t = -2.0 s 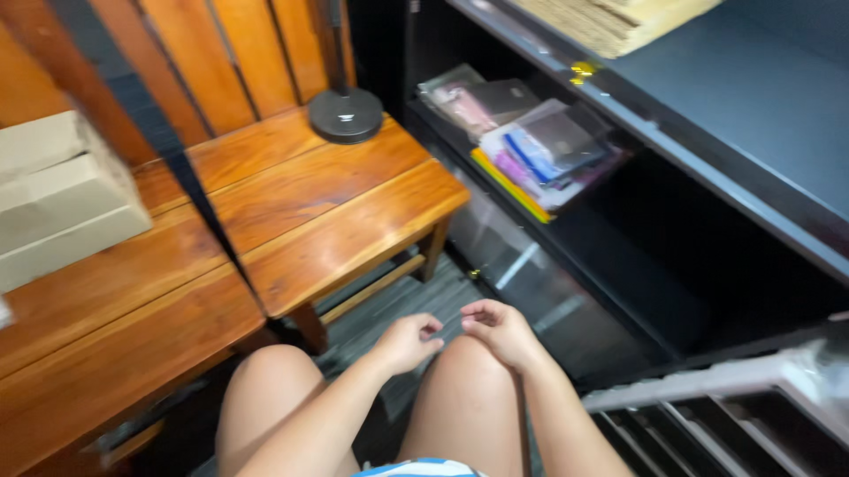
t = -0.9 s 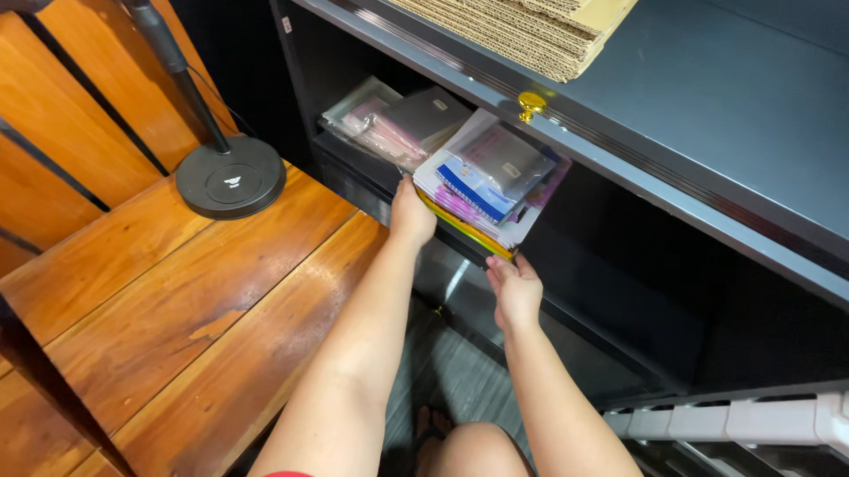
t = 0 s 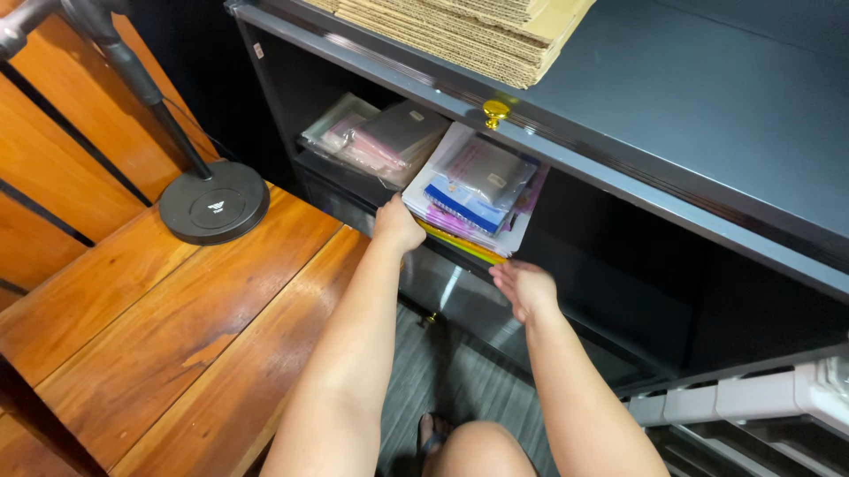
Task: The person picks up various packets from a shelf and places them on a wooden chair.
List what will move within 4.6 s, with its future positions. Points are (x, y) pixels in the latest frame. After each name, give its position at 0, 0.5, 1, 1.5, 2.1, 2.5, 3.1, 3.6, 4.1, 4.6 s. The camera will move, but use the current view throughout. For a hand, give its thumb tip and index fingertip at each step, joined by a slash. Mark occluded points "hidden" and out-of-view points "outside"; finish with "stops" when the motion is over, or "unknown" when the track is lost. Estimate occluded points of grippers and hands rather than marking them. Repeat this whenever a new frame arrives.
stack of colorful packets with yellow base: (475, 193) (504, 220) (543, 249) (538, 250) (543, 242) stops
small square clear plastic packet: (480, 175) (511, 205) (559, 245) (564, 248) (567, 251) (561, 248) (539, 294) (524, 295) (229, 344) outside
blue printed packet: (472, 193) (507, 228) (551, 270) (555, 273) (576, 271) stops
left hand: (420, 220)/(404, 205) (460, 272)/(436, 236) (487, 318)/(464, 263) (483, 324)/(462, 277) (497, 247)/(494, 244) (508, 239)/(502, 241) (497, 294)/(469, 287) (489, 311)/(471, 290) (209, 406)/(178, 385) outside
right hand: (506, 261)/(509, 261) (547, 297)/(546, 295) (585, 345)/(584, 340) (582, 352)/(583, 342) (607, 297)/(610, 291) (585, 281)/(591, 285) (567, 329)/(583, 327) (546, 335)/(569, 325) (286, 371)/(300, 341) outside

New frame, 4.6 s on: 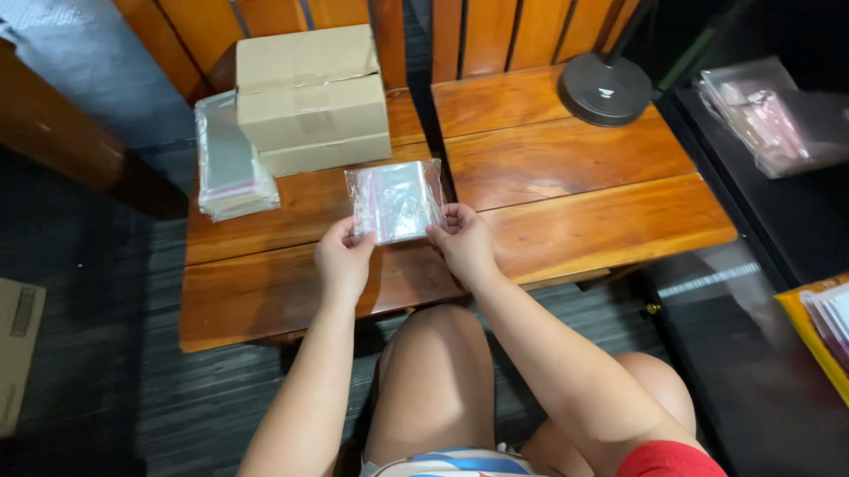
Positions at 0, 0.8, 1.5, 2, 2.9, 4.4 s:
small square clear plastic packet: (395, 201) (397, 203) (398, 199) (411, 209) stops
left hand: (375, 237)/(359, 220) (388, 246)/(371, 219) (383, 240)/(361, 222) (646, 234)/(649, 215) outside (810, 337)/(814, 304)
right hand: (424, 229)/(436, 213) (428, 228)/(444, 195) (428, 232)/(441, 203) (815, 301)/(830, 294) outside (840, 386)/outside

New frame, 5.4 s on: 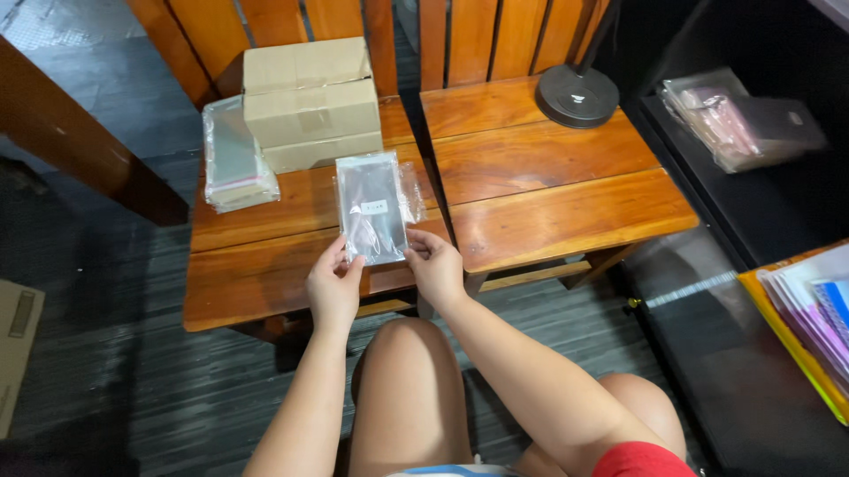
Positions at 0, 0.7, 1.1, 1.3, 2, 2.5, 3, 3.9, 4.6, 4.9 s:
small square clear plastic packet: (405, 193) (405, 193) (405, 193) (405, 193) (405, 193) (405, 193) (405, 193) (374, 199) (259, 237) (227, 244)
long clear plastic packet with white label: (371, 208) (371, 207) (371, 206) (371, 207) (264, 211) (200, 132) (224, 142) stops
left hand: (360, 259)/(342, 239) (357, 252)/(342, 238) (356, 247)/(335, 235) (362, 239)/(341, 229) (265, 262)/(248, 246) (201, 166)/(185, 157) (225, 178)/(206, 169) (368, 225)/(357, 224) (252, 262)/(249, 257) (222, 268)/(214, 262)
right hand: (407, 251)/(410, 233) (405, 254)/(409, 234) (409, 245)/(412, 230) (408, 243)/(417, 225) (320, 256)/(323, 233) (260, 180)/(254, 161) (265, 193)/(260, 170) (414, 216)/(427, 211) (310, 258)/(315, 241) (280, 263)/(283, 256)

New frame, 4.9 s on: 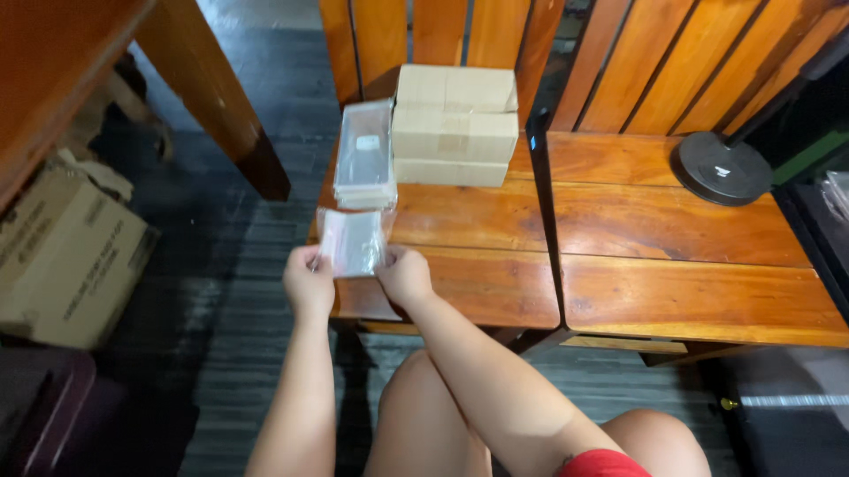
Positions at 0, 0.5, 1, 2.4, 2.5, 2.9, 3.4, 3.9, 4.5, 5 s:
blue printed packet: hidden hidden outside outside outside outside outside (807, 249) (489, 79) (449, 99)
left hand: (326, 258)/(321, 251) (325, 264)/(312, 250) (573, 266)/(570, 254) outside outside outside outside (652, 270)/(646, 243) (413, 116)/(402, 97) (427, 140)/(402, 130)
right hand: (379, 267)/(382, 260) (388, 273)/(406, 281) (584, 296)/(585, 288) outside outside outside outside (746, 329)/(766, 318) (497, 158)/(515, 133) (471, 141)/(483, 139)

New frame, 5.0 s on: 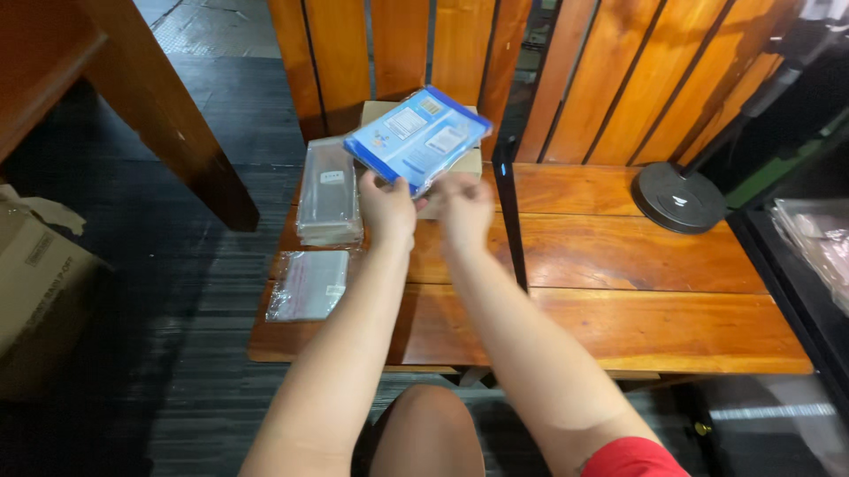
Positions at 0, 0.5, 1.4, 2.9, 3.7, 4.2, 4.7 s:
left hand: (398, 177)/(373, 167) (371, 160)/(356, 152) (370, 145)/(361, 144) outside outside outside outside
right hand: (442, 178)/(455, 175) (495, 152)/(501, 144) (482, 171)/(486, 159) outside outside outside outside

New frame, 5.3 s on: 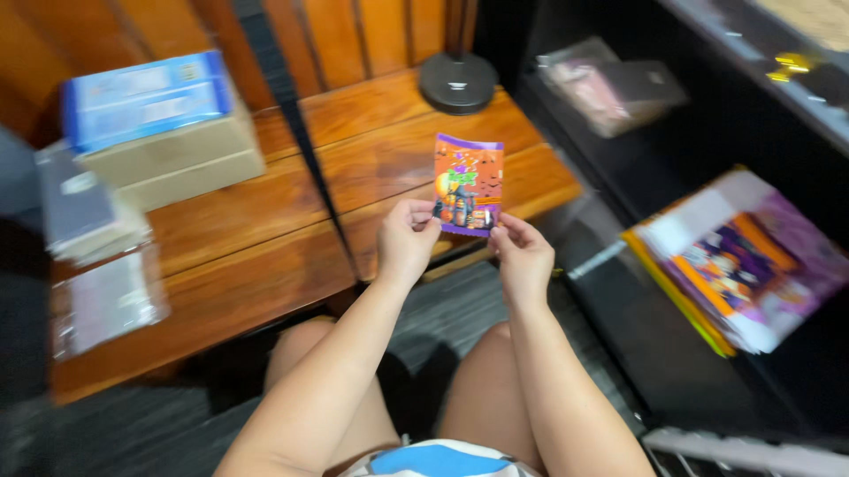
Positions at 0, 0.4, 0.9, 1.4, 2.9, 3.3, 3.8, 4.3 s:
orange Halloween packet with purple edges: (468, 186) (365, 189) (211, 92) (156, 76) (166, 86) (166, 86) hidden hidden
left hand: (437, 223)/(433, 208) (349, 232)/(339, 216) (204, 145)/(189, 127) (155, 123)/(136, 101) (163, 129)/(151, 122) (416, 156)/(417, 149) (624, 256)/(629, 241) (674, 272)/(671, 245)
right hand: (492, 228)/(502, 215) (404, 220)/(408, 208) (274, 127)/(270, 110) (207, 104)/(200, 87) (317, 160)/(322, 134) (557, 231)/(565, 221) (725, 301)/(746, 295) (721, 306)/(731, 303)

